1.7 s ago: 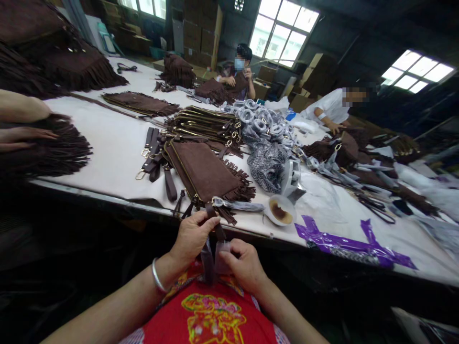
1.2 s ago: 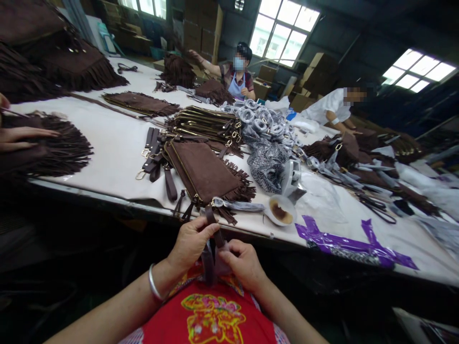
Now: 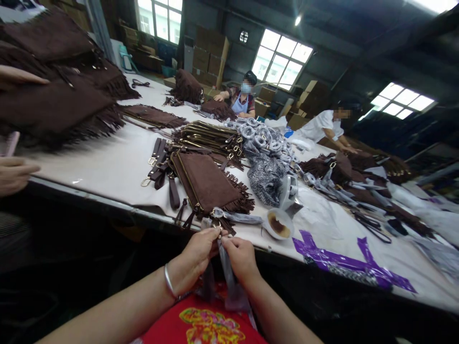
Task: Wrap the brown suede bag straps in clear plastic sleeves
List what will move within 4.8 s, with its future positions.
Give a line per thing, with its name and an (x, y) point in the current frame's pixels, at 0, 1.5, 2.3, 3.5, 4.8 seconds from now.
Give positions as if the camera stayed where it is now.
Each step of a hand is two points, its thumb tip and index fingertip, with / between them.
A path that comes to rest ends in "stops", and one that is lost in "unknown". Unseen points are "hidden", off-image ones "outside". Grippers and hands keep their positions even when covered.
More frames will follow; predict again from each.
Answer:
brown suede strap with clasp: (226, 260) (227, 264) (221, 259) (223, 269) (204, 262)
long clear plastic sleeve: (231, 282) (231, 281) (222, 274) (224, 280) (204, 277)
left hand: (221, 230)/(222, 233) (215, 236)/(214, 242) (213, 220)/(213, 223) (222, 221)/(228, 225) (216, 232)/(212, 243)
right hand: (223, 240)/(224, 255) (226, 254)/(225, 268) (219, 261)/(216, 269) (220, 260)/(217, 271) (212, 227)/(214, 234)

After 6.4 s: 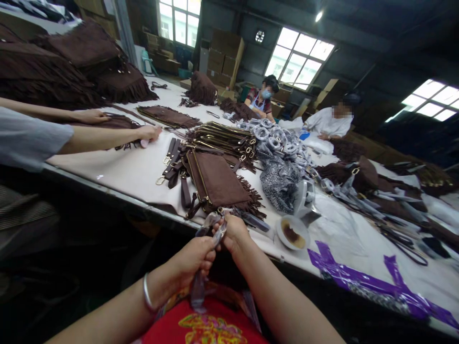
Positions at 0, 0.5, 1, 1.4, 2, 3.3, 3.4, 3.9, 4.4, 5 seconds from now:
brown suede strap with clasp: (207, 258) (206, 253) (211, 246) (215, 241) (212, 247) (205, 254) (205, 253) (204, 250) (207, 251) (203, 266)
long clear plastic sleeve: (200, 279) (201, 268) (208, 252) (213, 244) (209, 253) (205, 254) (205, 253) (204, 250) (207, 251) (200, 283)
piece of clear tape: hidden hidden hidden (314, 204) (321, 228) (212, 235) (211, 233) (213, 233) (216, 234) (220, 236)
left hand: (220, 237)/(218, 249) (218, 235)/(216, 248) (221, 236)/(217, 247) (224, 235)/(219, 247) (222, 235)/(219, 248) (211, 245)/(209, 248) (211, 245)/(209, 249) (209, 248)/(207, 237) (210, 244)/(213, 235) (215, 242)/(211, 249)
right hand: (225, 211)/(223, 217) (224, 211)/(223, 215) (320, 212)/(315, 212) (316, 200)/(313, 202) (321, 226)/(321, 229) (216, 237)/(210, 233) (214, 238)/(208, 227) (214, 237)/(211, 225) (220, 240)/(216, 223) (223, 244)/(226, 225)

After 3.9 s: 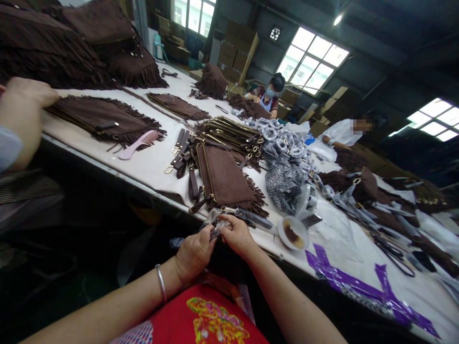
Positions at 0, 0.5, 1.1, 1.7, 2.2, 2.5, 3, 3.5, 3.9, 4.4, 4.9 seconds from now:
brown suede strap with clasp: (209, 241) (212, 241) (210, 256) (216, 263) (240, 267) (243, 266) (237, 265) (237, 267) (231, 250) (232, 253) (228, 246)
long clear plastic sleeve: (209, 241) (212, 241) (206, 272) (215, 277) (238, 276) (242, 277) (237, 275) (237, 278) (231, 251) (235, 257) (227, 245)
left hand: (214, 239)/(212, 229) (216, 235)/(218, 228) (222, 234)/(217, 240) (224, 235)/(223, 245) (234, 249)/(228, 260) (230, 234)/(230, 242) (229, 236)/(222, 240) (225, 235)/(221, 241) (222, 236)/(222, 243) (227, 231)/(223, 241) (225, 229)/(219, 243)
right hand: (220, 229)/(217, 218) (225, 233)/(223, 216) (228, 237)/(232, 219) (225, 235)/(228, 218) (236, 230)/(234, 241) (235, 230)/(233, 241) (233, 232)/(230, 243) (229, 233)/(229, 245) (229, 239)/(230, 246) (228, 251)/(225, 236) (226, 251)/(226, 258)

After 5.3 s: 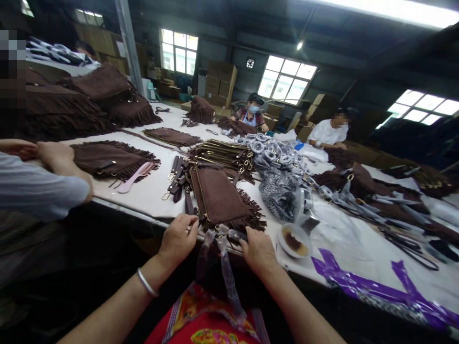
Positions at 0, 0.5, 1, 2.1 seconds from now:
stack of brown fringed suede bags: (221, 196) (221, 201) (223, 199) (199, 189)
left hand: (197, 224)/(198, 222) (194, 191)/(209, 185) (204, 185)/(208, 185) (187, 202)/(192, 201)
right hand: (245, 240)/(246, 230) (214, 239)/(218, 216) (223, 238)/(223, 218) (228, 224)/(231, 221)

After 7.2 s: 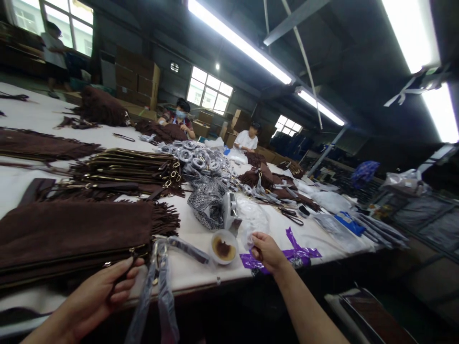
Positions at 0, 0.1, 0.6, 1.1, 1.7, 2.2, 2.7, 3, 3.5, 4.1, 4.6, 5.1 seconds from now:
small clear plastic wrap: (247, 239) (231, 246) (127, 284) (136, 296) (136, 320) (134, 322) (127, 312) (123, 300) (119, 287) (121, 275) (117, 274) (115, 274)
right hand: (249, 237)/(248, 242) (234, 245)/(233, 250) (129, 295)/(131, 303) (138, 272)/(142, 279) (138, 297)/(138, 303) (134, 298)/(139, 306) (132, 285)/(140, 295) (130, 271)/(140, 284) (127, 275)/(132, 285) (136, 261)/(122, 260) (123, 267)/(117, 267) (119, 271)/(121, 272)

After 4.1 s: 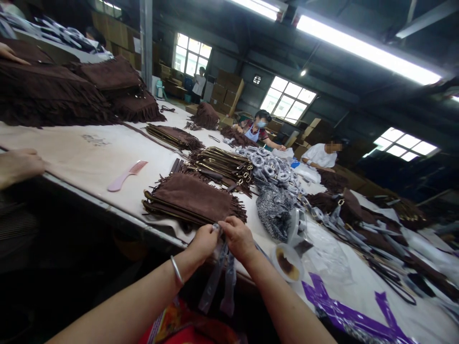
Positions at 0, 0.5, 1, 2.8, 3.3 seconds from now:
right hand: (227, 231)/(220, 225) (219, 230)/(215, 228) (218, 231)/(217, 233) (310, 251)/(309, 254) (221, 235)/(221, 242)

